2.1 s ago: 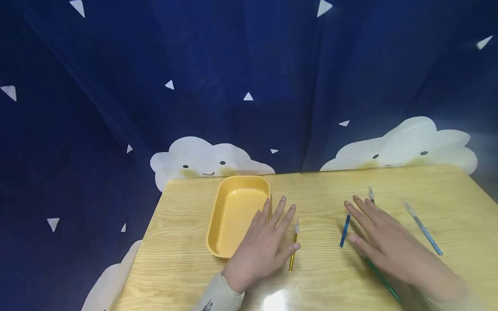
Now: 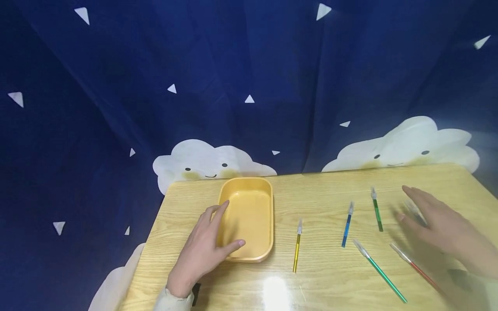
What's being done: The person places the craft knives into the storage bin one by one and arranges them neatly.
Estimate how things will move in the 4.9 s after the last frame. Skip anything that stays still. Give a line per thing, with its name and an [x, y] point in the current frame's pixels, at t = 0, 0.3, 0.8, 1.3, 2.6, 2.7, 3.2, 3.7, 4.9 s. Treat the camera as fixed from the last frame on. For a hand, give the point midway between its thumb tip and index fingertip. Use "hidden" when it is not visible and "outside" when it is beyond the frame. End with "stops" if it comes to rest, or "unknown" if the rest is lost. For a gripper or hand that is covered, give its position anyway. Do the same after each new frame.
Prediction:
blue craft knife: [426, 227] [426, 227] [426, 227] [426, 227] [425, 229] [424, 227] [404, 218] [370, 210] [286, 199]
left hand: [239, 220] [235, 224] [230, 232] [228, 242] [232, 242] stops
right hand: [402, 200] [409, 201] [416, 207] [420, 214] [424, 230] [422, 227] [400, 213] [368, 207] [291, 195]

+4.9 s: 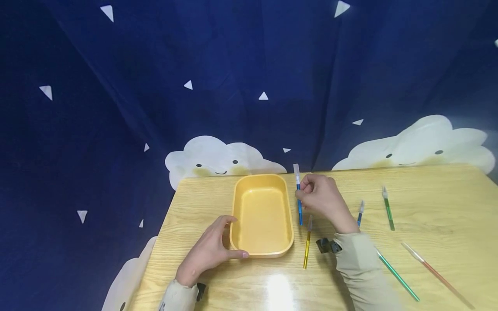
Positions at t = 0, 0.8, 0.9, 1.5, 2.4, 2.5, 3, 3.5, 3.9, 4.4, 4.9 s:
blue craft knife: [299, 195] [260, 194] [254, 194] [249, 212] [246, 217] stops
right hand: [303, 192] [264, 189] [258, 191] [252, 209] [249, 202] [249, 198] [258, 186] [294, 185] [323, 178] [371, 172] [396, 184]

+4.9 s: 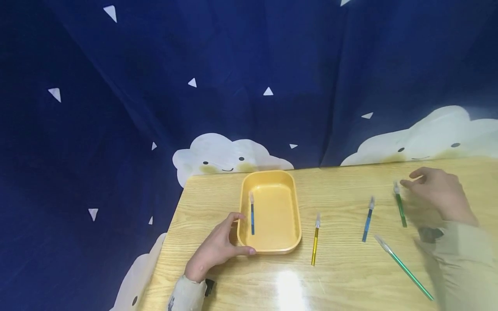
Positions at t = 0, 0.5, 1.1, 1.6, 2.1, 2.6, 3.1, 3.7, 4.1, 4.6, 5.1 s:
green craft knife: [400, 205] [401, 205] [400, 204] [400, 205] [399, 199] [389, 190] [363, 190] [305, 194] [271, 191] [260, 206] [261, 213]
right hand: [408, 180] [403, 199] [402, 205] [401, 207] [400, 197] [389, 189] [364, 186] [306, 191] [273, 190] [261, 202] [264, 209]

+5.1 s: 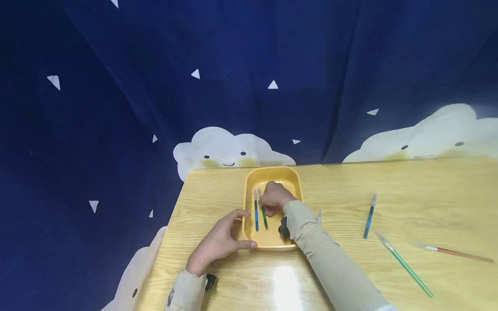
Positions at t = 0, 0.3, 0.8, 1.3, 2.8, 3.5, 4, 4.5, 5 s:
green craft knife: [404, 264] [404, 264] [404, 264] [404, 264] [404, 264] [404, 264] [403, 264] [402, 263] [387, 240]
right hand: [265, 205] [264, 206] [264, 206] [258, 192] [366, 210] [388, 247] [401, 260] [400, 257] [387, 238]

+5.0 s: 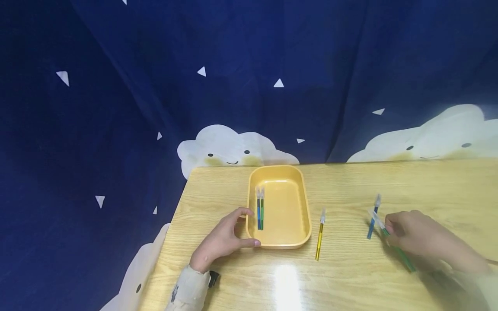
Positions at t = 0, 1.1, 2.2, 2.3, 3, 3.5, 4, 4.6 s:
green craft knife: [392, 240] [316, 196] [266, 194] [266, 197] [269, 208] stops
right hand: [392, 239] [319, 194] [267, 193] [267, 195] [272, 203] [271, 200] [264, 189] [302, 179]

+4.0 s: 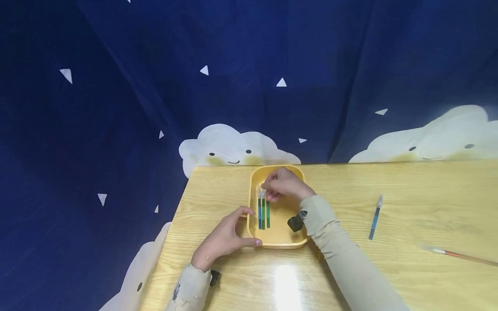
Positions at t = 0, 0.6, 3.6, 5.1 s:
red craft knife: [461, 256] [461, 256] [430, 234] [315, 198]
right hand: [266, 188] [304, 179] [429, 232] [316, 195]

